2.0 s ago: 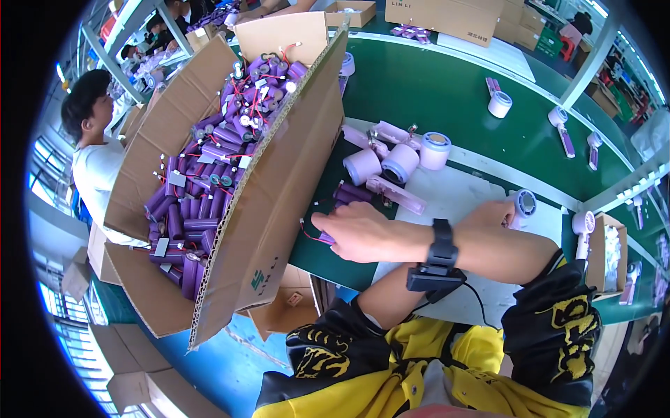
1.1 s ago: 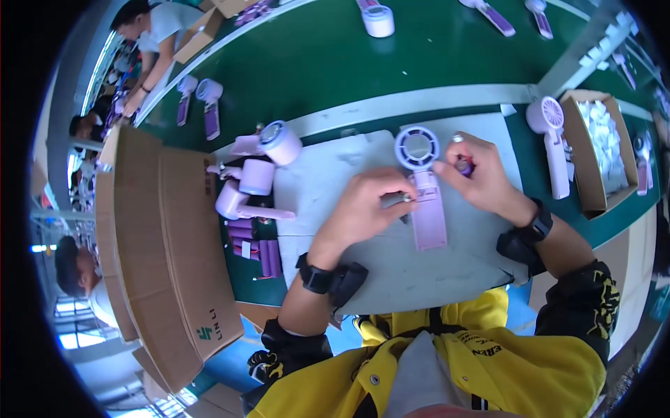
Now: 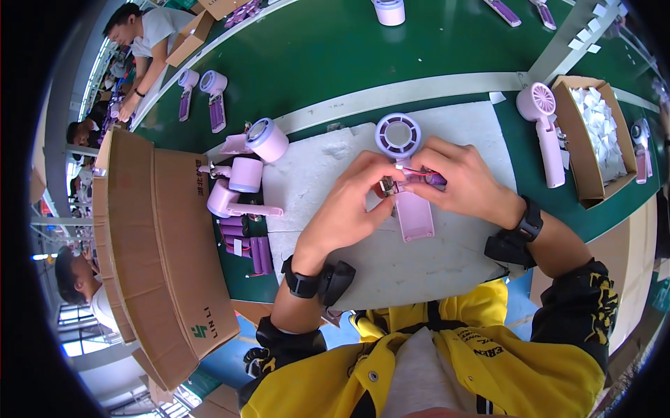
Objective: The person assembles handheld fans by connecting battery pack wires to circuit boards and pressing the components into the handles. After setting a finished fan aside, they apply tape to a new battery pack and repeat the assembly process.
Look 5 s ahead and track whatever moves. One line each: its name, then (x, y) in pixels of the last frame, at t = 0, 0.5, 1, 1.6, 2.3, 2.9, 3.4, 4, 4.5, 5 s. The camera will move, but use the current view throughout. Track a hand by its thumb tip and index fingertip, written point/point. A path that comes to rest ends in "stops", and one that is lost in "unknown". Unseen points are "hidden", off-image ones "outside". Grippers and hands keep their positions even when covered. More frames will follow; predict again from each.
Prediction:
purple battery pack: (435, 180) (427, 195) (428, 184) (429, 168) (431, 186) stops
small green circuit board: (387, 186) (387, 187) (383, 189) (388, 186) (382, 184) (382, 184) (385, 183) (387, 178) (385, 173) (394, 175)
left hand: (394, 204)/(403, 185) (388, 199)/(392, 180) (390, 201)/(395, 189) (390, 186)/(394, 187) (388, 197)/(390, 184) (386, 200)/(388, 182) (388, 200)/(389, 177) (386, 199)/(387, 175) (386, 193)/(383, 169) (385, 190)/(394, 162)
right hand: (414, 186)/(418, 169) (410, 200)/(405, 194) (408, 198)/(409, 190) (409, 191)/(407, 184) (407, 192)/(402, 187) (412, 197)/(406, 193) (413, 197)/(407, 194) (415, 193)/(411, 189) stops

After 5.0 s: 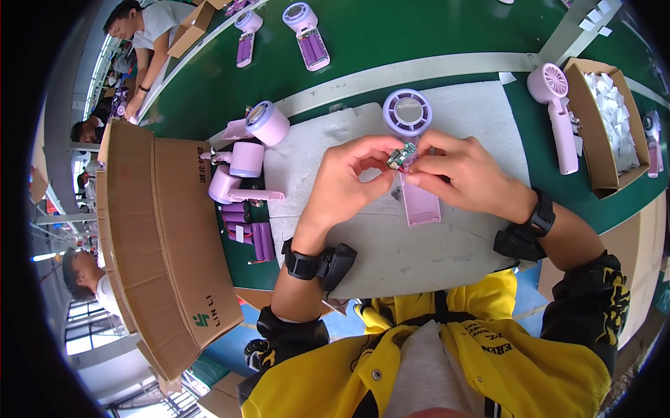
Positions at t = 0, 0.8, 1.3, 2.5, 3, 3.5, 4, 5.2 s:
purple battery pack: (443, 172) (442, 161) (445, 161) (446, 159) (446, 153) (448, 156) (449, 161) (450, 168)
small green circuit board: (401, 157) (412, 153) (414, 155) (420, 153) (412, 149) (414, 155) stops
left hand: (391, 173)/(400, 144) (393, 168)/(400, 145) (395, 169)/(406, 148) (395, 166)/(408, 149) (407, 169)/(410, 141) (409, 173)/(410, 143) (406, 171)/(414, 142) (407, 172)/(415, 148)
right hand: (419, 176)/(418, 171) (415, 163)/(416, 140) (417, 163)/(418, 142) (419, 162)/(414, 139) (417, 155)/(416, 138) (425, 158)/(427, 145) (428, 160)/(425, 147) (430, 163)/(428, 151)

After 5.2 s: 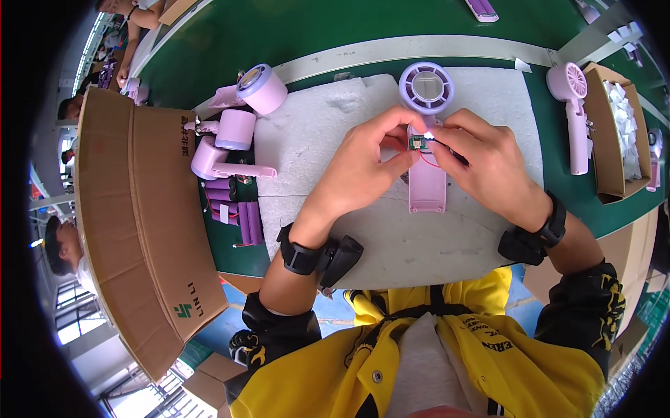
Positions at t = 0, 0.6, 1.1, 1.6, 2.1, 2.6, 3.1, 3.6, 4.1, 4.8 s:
pink handheld fan with open handle: (426, 139) (427, 139) (426, 137) (428, 139) (414, 128) stops
purple battery pack: (460, 156) hidden hidden (465, 146) (473, 165) (461, 148) stops
small green circuit board: (421, 142) (421, 142) (420, 140) (422, 145) (424, 142) (413, 135) stops
left hand: (413, 156)/(423, 131) (409, 153)/(422, 129) (408, 146)/(421, 124) (402, 146)/(429, 129) (403, 155)/(433, 133) (401, 149)/(422, 124) stops
right hand: (438, 148)/(437, 135) (437, 149)/(436, 134) (437, 147)/(434, 130) (438, 138)/(439, 122) (458, 183)/(444, 135) (480, 171)/(484, 158) (481, 165)/(481, 153) (480, 174)/(481, 164) (479, 165)/(479, 154) (479, 163)/(482, 160)

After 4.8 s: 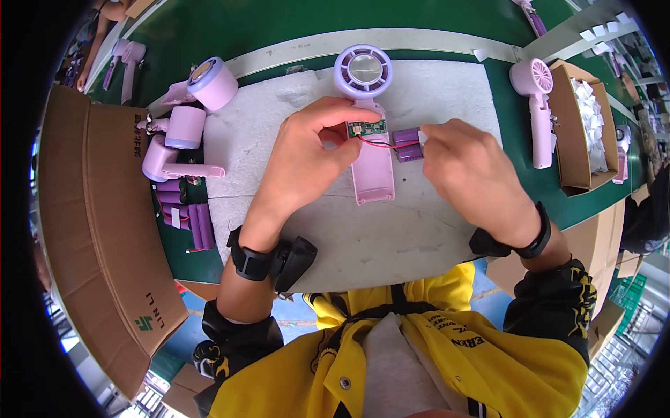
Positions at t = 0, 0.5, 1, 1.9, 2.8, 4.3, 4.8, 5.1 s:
pink handheld fan with open handle: (368, 123) (368, 123) (368, 123) (369, 121) (370, 120) (368, 116) (392, 131) (403, 130)
purple battery pack: (417, 143) (423, 143) (423, 143) (431, 169) (384, 170) (373, 158) (398, 182) (410, 179)
small green circuit board: (366, 127) (369, 129) (377, 127) (372, 126) (379, 125) (368, 121) (386, 146) (401, 140)
left hand: (352, 145)/(376, 118) (357, 144)/(377, 119) (364, 146)/(384, 118) (369, 143)/(378, 116) (367, 134)/(379, 111) (363, 162)/(380, 112) (392, 174)/(398, 126) (403, 172)/(412, 124)
right hand: (438, 158)/(441, 155) (474, 117)/(479, 105) (433, 161)/(422, 132) (455, 213)/(396, 137) (398, 199)/(383, 145) (381, 197)/(404, 183) (391, 156)/(404, 148) (408, 170)/(409, 152)

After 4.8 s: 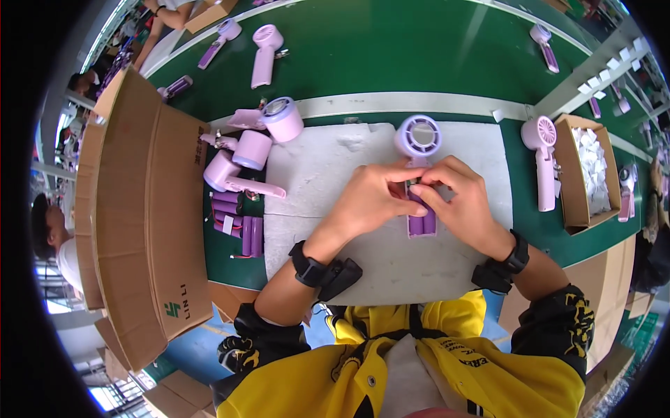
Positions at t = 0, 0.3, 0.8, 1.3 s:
pink handheld fan with open handle: (420, 175) (430, 173) (442, 77) (442, 77)
purple battery pack: (422, 217) (432, 215) (453, 97) (453, 97)
left hand: (418, 210)/(425, 171) (426, 209)/(437, 169) (434, 161)/(435, 138) (438, 163)/(447, 165)
right hand: (418, 195)/(429, 188) (431, 208)/(432, 193) (466, 117)/(472, 86) (316, 55)/(338, 41)

